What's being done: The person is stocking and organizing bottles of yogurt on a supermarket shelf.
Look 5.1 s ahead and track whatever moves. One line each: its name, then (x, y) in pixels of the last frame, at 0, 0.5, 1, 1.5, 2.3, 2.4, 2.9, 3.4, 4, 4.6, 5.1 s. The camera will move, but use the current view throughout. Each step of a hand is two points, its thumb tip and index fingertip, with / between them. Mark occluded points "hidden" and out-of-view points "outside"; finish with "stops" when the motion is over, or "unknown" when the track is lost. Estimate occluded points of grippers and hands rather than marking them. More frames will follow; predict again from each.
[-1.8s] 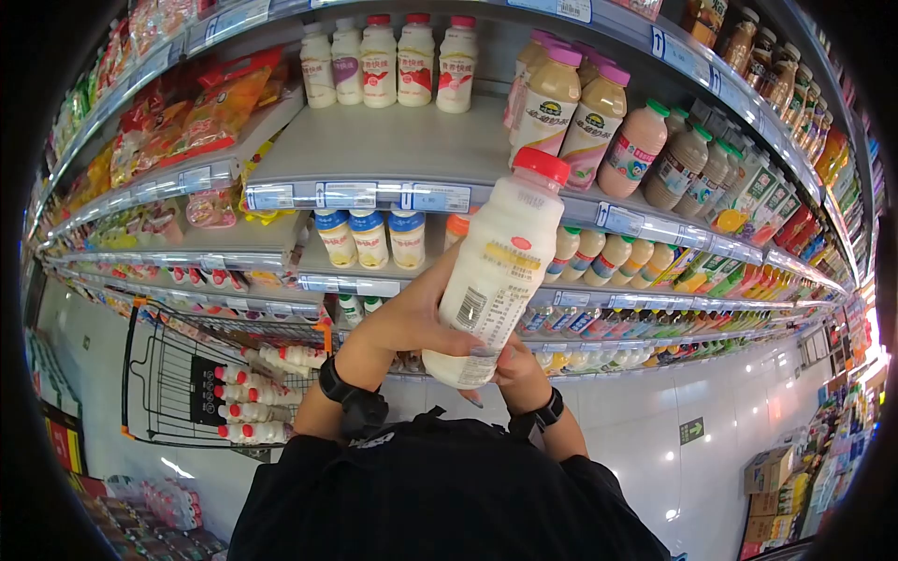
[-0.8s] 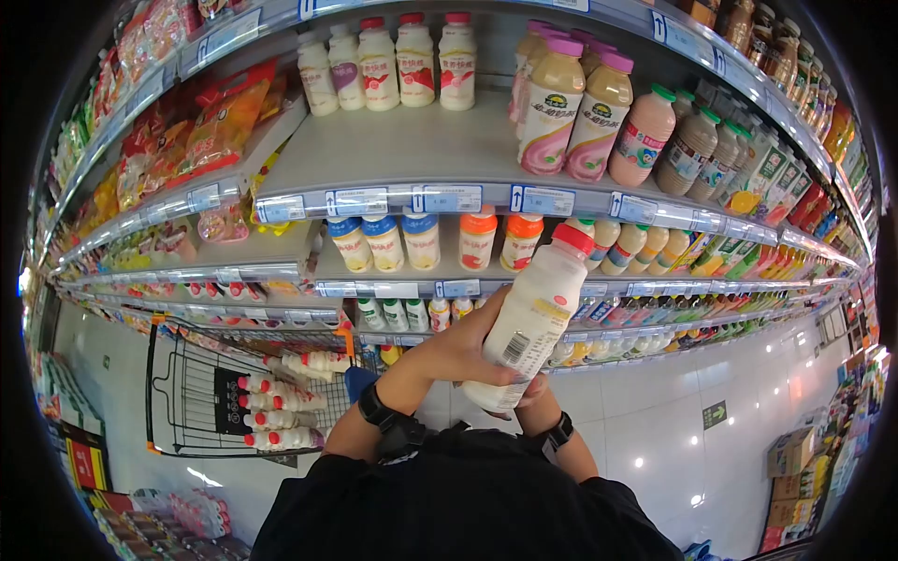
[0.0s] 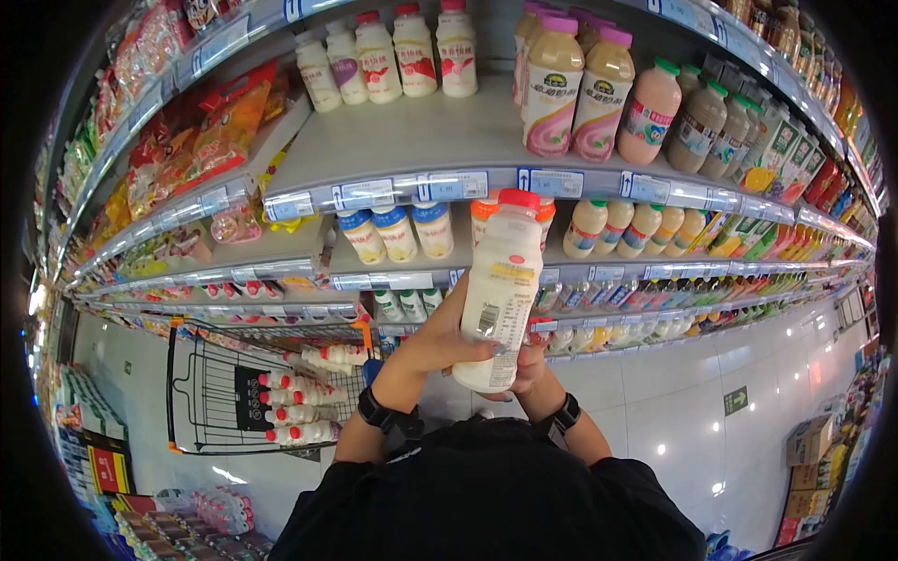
white yogurt bottle with red cap: (500, 292) (507, 292) (465, 281) (377, 231) (346, 109) (354, 95) (363, 82) (368, 70) (364, 66) (368, 71) (372, 73)
left hand: (500, 353)/(494, 265) (505, 348)/(503, 262) (460, 332)/(460, 259) (381, 288)/(369, 234) (365, 131)/(352, 94) (370, 122)/(362, 91) (373, 109)/(358, 84) (380, 93)/(356, 80) (362, 95)/(343, 77) (368, 108)/(348, 80) (372, 116)/(353, 82)
right hand: (525, 353)/(464, 324) (529, 355)/(471, 326) (483, 350)/(438, 316) (376, 300)/(402, 235) (366, 138)/(376, 90) (360, 140)/(381, 99) (363, 133)/(392, 100) (373, 115)/(394, 89) (373, 94)/(386, 75) (373, 96)/(392, 80) (378, 95)/(394, 78)

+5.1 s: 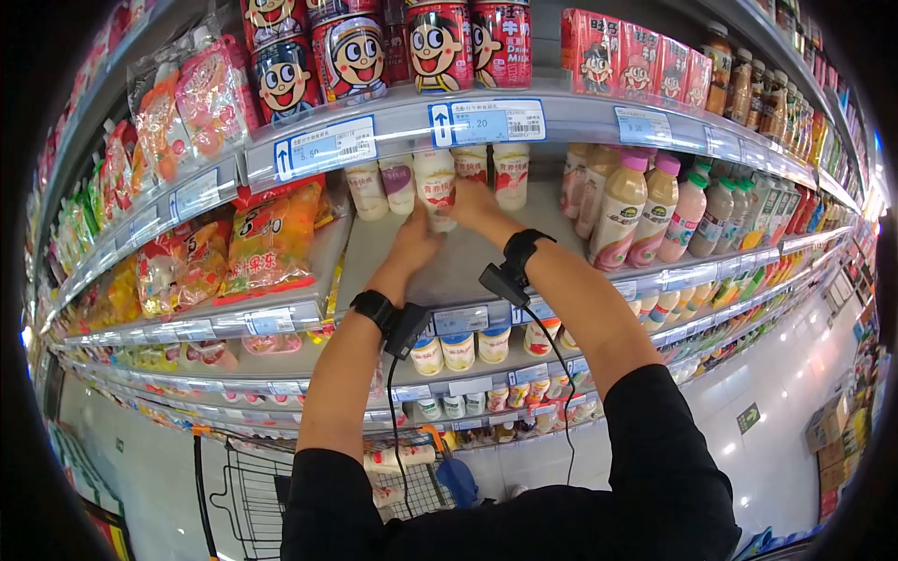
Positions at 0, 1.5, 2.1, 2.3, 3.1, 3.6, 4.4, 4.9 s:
white yogurt bottle with purple label: hidden hidden hidden (422, 522) (430, 521) (402, 510) outside (579, 552)
left hand: (441, 234)/(415, 195) (416, 497)/(404, 486) (378, 529)/(371, 528) (391, 523)/(386, 519) (429, 537)/(430, 533) (406, 519)/(375, 497) outside outside/(560, 538)
right hand: (442, 210)/(455, 192) (437, 493)/(430, 492) (416, 529)/(410, 517) (423, 530)/(418, 514) (434, 522)/(434, 519) (413, 514)/(390, 502) outside/(543, 545) outside/(570, 515)

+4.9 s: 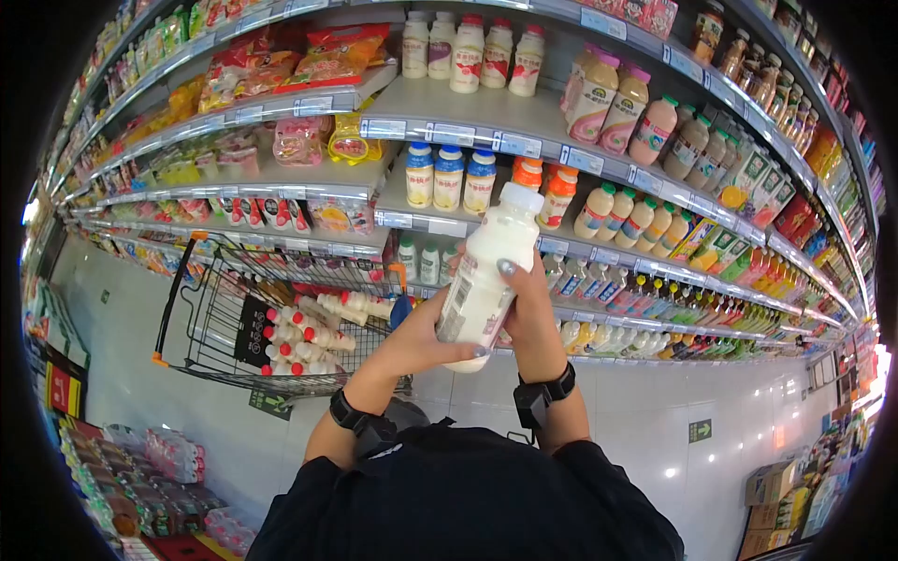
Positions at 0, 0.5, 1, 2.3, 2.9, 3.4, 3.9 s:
white yogurt bottle with purple label: (487, 280) (496, 278) (467, 220) (422, 39) (429, 42) stops
left hand: (477, 355)/(476, 289) (425, 323)/(502, 345) (417, 260)/(483, 282) (415, 93)/(403, 63) (419, 98)/(414, 65) (427, 94)/(418, 66) (427, 77)/(419, 54)
right hand: (505, 266)/(486, 224) (533, 265)/(485, 212) (499, 247)/(466, 199) (412, 67)/(442, 52) (422, 77)/(450, 64) (427, 75)/(450, 65) (432, 73)/(450, 62)

